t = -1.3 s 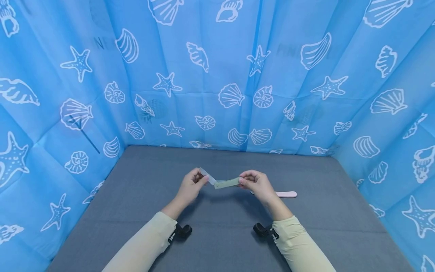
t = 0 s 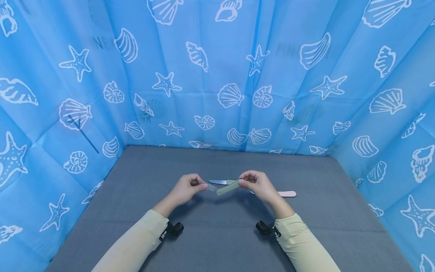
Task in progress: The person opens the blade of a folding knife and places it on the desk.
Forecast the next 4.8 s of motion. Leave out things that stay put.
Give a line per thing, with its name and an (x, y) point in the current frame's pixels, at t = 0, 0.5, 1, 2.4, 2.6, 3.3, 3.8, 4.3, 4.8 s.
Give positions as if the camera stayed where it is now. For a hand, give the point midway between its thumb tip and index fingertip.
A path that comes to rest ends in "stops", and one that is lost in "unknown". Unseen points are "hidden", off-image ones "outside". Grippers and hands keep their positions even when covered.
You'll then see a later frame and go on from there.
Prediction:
green folding knife: (222, 190) (222, 179) (219, 175) (209, 186) (207, 186) (204, 190) stops
left hand: (210, 186) (207, 177) (205, 174) (195, 184) (192, 185) (188, 188) (187, 189) (185, 188) (186, 185)
right hand: (244, 181) (245, 175) (243, 173) (233, 185) (230, 187) (227, 191) (227, 190) (228, 189) (237, 184)

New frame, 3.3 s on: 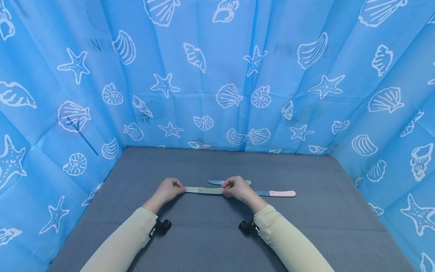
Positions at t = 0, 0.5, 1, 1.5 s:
right hand: (226, 191) (227, 191) (227, 190) (236, 185)

